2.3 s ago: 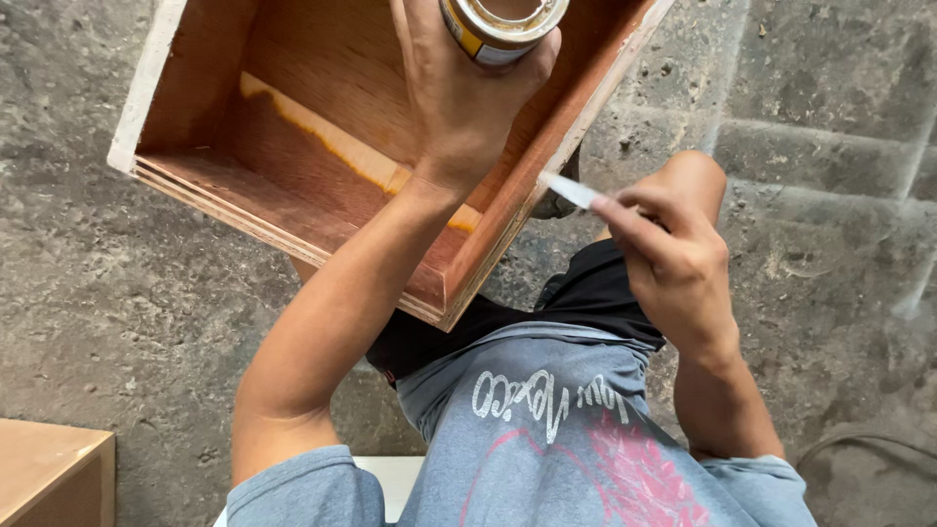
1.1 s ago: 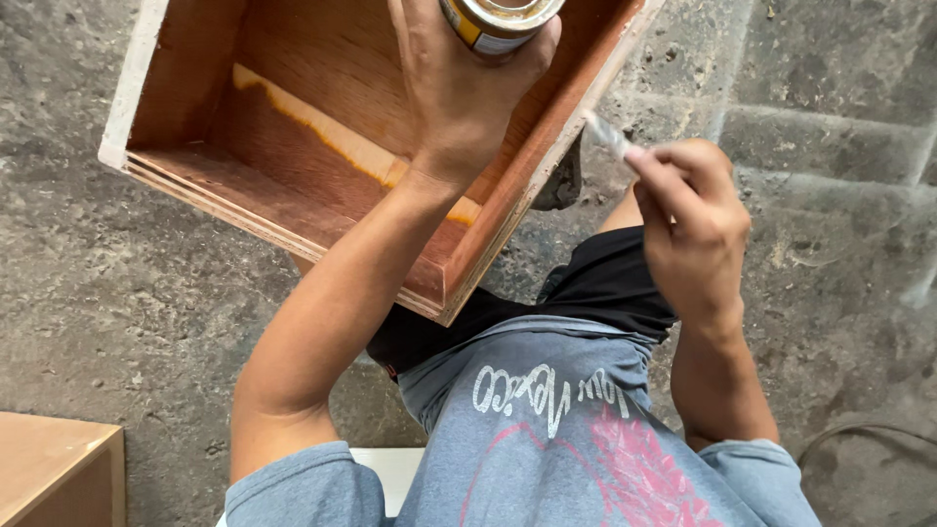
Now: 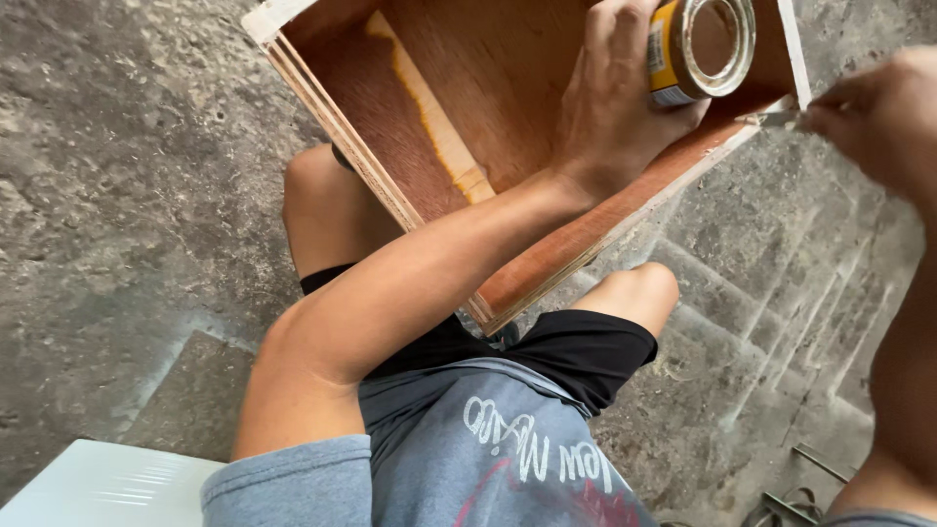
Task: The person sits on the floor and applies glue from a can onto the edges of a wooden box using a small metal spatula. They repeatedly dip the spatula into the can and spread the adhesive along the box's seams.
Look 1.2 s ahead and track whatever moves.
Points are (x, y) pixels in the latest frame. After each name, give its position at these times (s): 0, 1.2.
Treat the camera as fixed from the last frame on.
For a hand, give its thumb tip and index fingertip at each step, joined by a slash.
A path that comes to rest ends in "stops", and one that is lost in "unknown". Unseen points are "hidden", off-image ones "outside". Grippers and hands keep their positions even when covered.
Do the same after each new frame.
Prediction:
black-handled metal spatula knife: (802, 117) (807, 94)
right hand: (800, 118)/(811, 118) (790, 86)/(803, 82)

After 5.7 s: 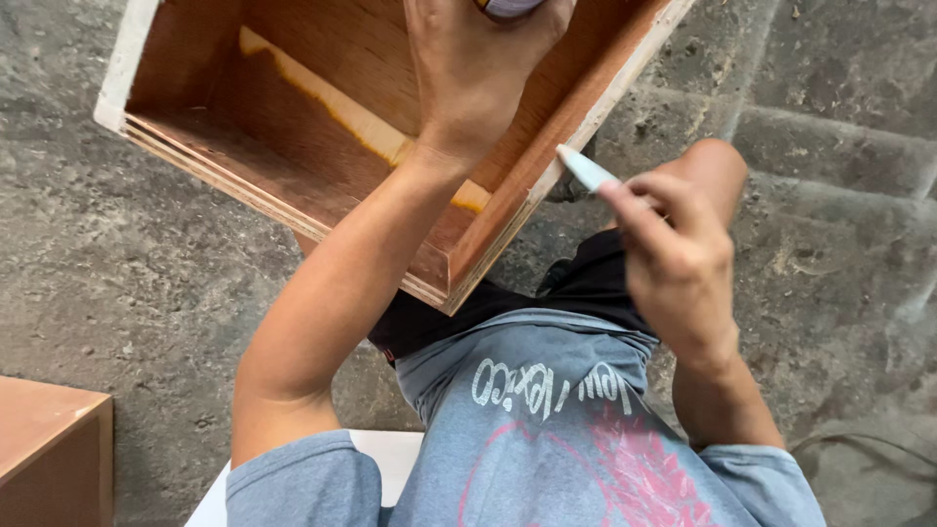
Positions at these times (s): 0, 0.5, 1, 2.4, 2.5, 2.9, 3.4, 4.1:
black-handled metal spatula knife: (613, 187) (596, 231) hidden outside outside outside outside (778, 59)
right hand: (623, 226)/(601, 197) (612, 236)/(595, 219) (596, 193)/(602, 171) outside outside outside outside (767, 120)/(793, 34)

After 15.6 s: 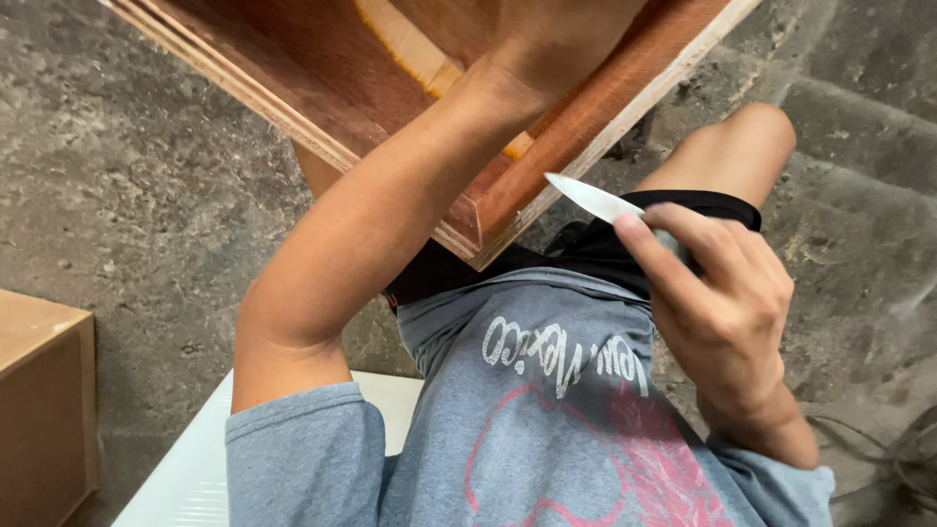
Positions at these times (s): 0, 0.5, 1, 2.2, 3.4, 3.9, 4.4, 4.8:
small yellow and brown can: hidden hidden outside (515, 202) (808, 78) (790, 86) (791, 89) (782, 87)
black-handled metal spatula knife: (632, 218) (638, 220) (680, 224) outside outside outside outside outside
open plywood drawer box: (439, 22) (439, 22) (439, 22) outside outside outside stops
right hand: (648, 254)/(616, 222) (650, 245)/(638, 219) (675, 247)/(684, 226) outside outside outside outside outside

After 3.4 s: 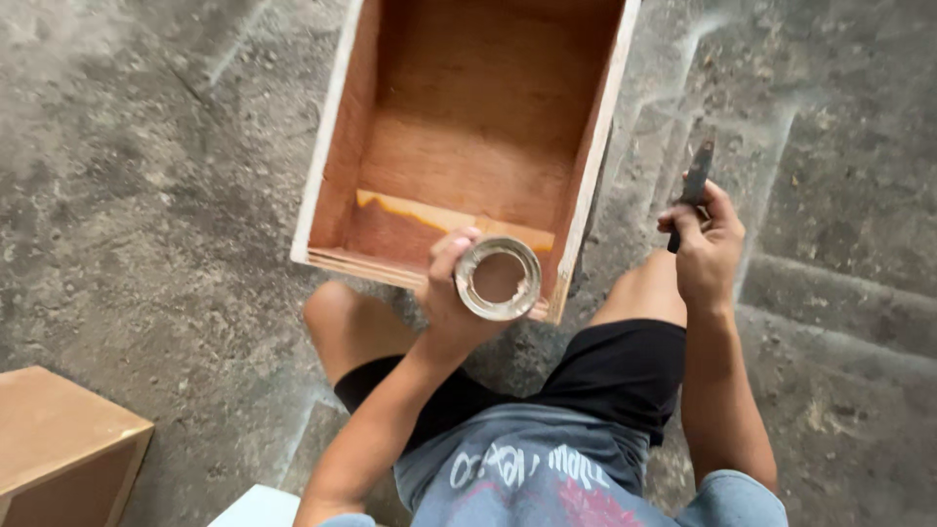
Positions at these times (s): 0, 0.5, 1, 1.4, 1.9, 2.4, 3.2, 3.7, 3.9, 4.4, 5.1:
black-handled metal spatula knife: (690, 195) (664, 286) (554, 276) (538, 276) (593, 282) (588, 292) (602, 305) (606, 318) (596, 325) (622, 308) (619, 314)
open plywood drawer box: (468, 129) (439, 159) stops
left hand: (543, 285)/(462, 236) (534, 280)/(476, 242) (528, 281)/(481, 250) (524, 284)/(474, 250) (520, 283)/(458, 250) (518, 280)/(457, 250) (516, 275)/(462, 248) stops
right hand: (683, 193)/(684, 172) (682, 304)/(682, 282) (619, 321)/(594, 280) (589, 307)/(560, 276) (628, 298)/(606, 271) (602, 309)/(586, 282) (618, 325)/(603, 296) (614, 334)/(611, 311) (600, 341)/(598, 320) (630, 330)/(621, 309) (634, 330)/(610, 306)

